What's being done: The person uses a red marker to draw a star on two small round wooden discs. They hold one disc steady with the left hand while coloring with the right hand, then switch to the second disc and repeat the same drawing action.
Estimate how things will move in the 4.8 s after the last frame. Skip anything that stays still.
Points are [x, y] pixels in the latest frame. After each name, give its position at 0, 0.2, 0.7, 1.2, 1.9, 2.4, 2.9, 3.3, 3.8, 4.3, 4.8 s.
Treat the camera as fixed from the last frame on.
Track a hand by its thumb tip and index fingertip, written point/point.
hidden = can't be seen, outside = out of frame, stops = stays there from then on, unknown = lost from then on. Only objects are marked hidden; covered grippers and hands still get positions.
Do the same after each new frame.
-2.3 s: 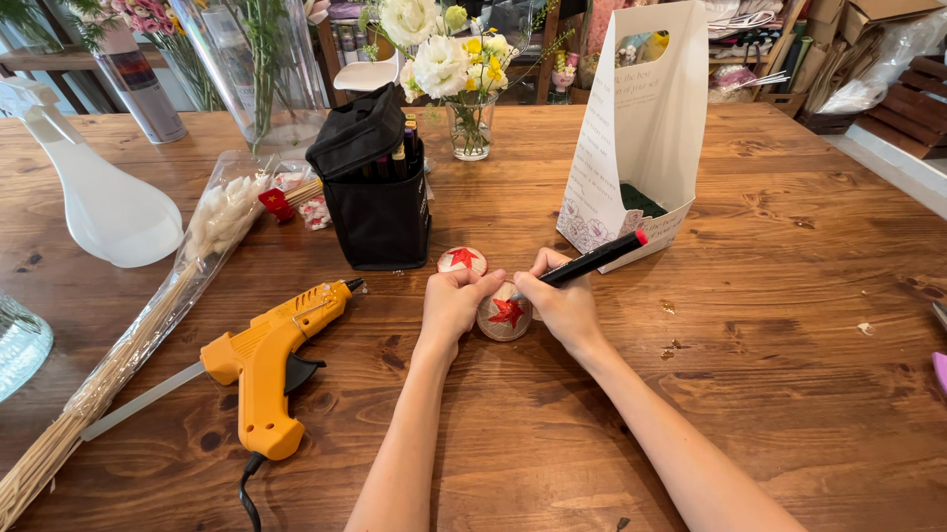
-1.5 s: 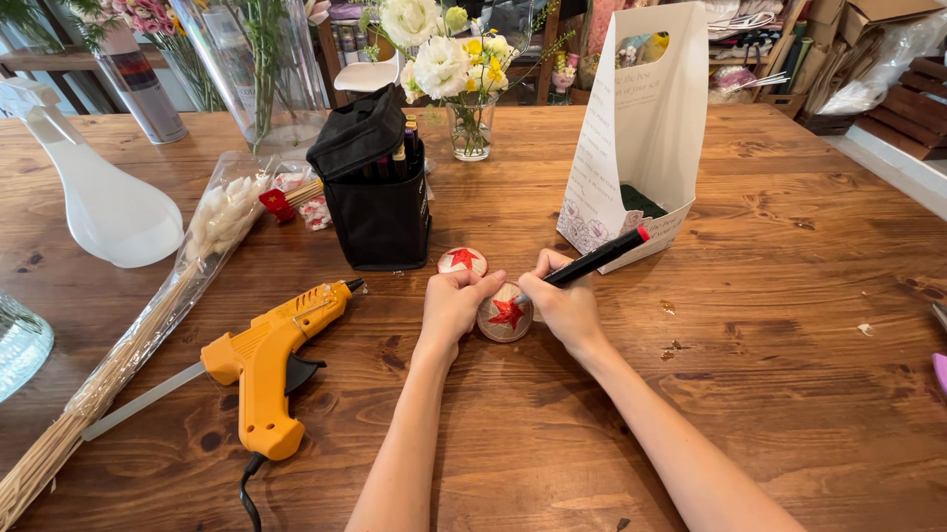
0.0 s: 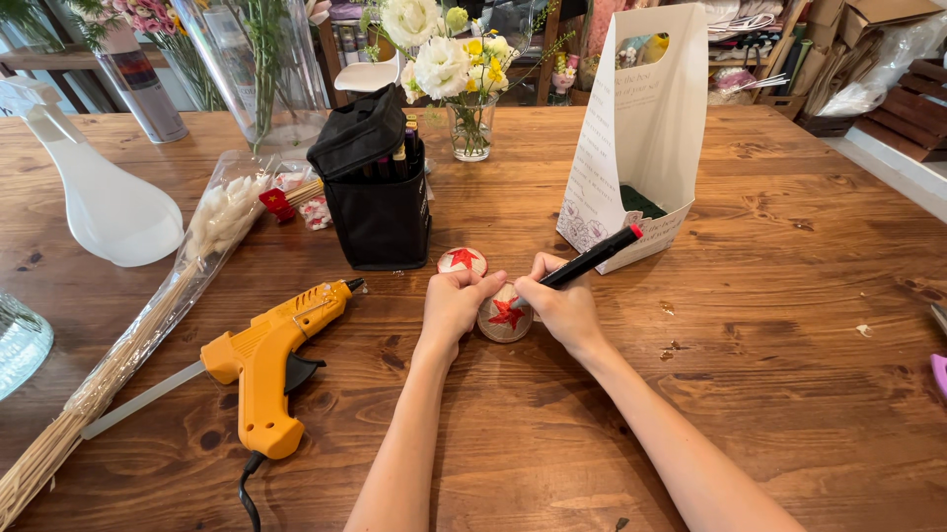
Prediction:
black marker with red end: [580, 265] [581, 264] [588, 266] [603, 267] [610, 276] [629, 276] [598, 281] stops
left hand: [500, 279]/[493, 295] [500, 279]/[494, 295] [489, 280]/[488, 271] [491, 279]/[489, 272] [505, 278]/[505, 291] stops
right hand: [520, 283]/[529, 292] [524, 285]/[535, 292] [531, 282]/[538, 290] [541, 268]/[558, 283] [548, 260]/[557, 277] [569, 245]/[576, 268] [521, 278]/[543, 287] [524, 290]/[542, 296] stops

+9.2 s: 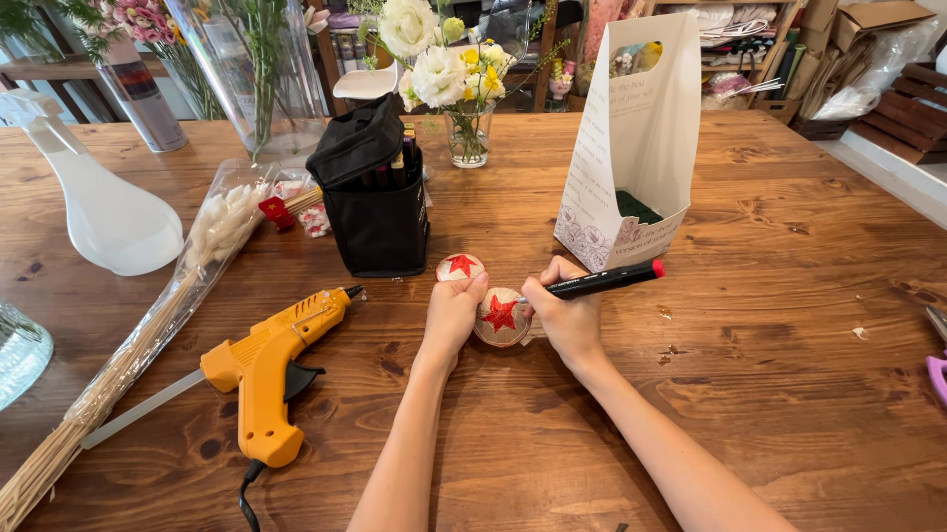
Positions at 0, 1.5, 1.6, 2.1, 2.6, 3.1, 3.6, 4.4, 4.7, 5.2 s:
black marker with red end: [592, 284] [619, 284] [622, 284] [608, 279] [595, 277] stops
round wooden piece with red star: [502, 316] [501, 300] [501, 299] [510, 299] stops
right hand: [529, 285]/[540, 293] [550, 268]/[560, 280] [563, 256]/[571, 278] [540, 257]/[555, 274] [531, 276]/[544, 286] [532, 275]/[546, 286] [529, 277]/[541, 288] [533, 275]/[545, 286] stops

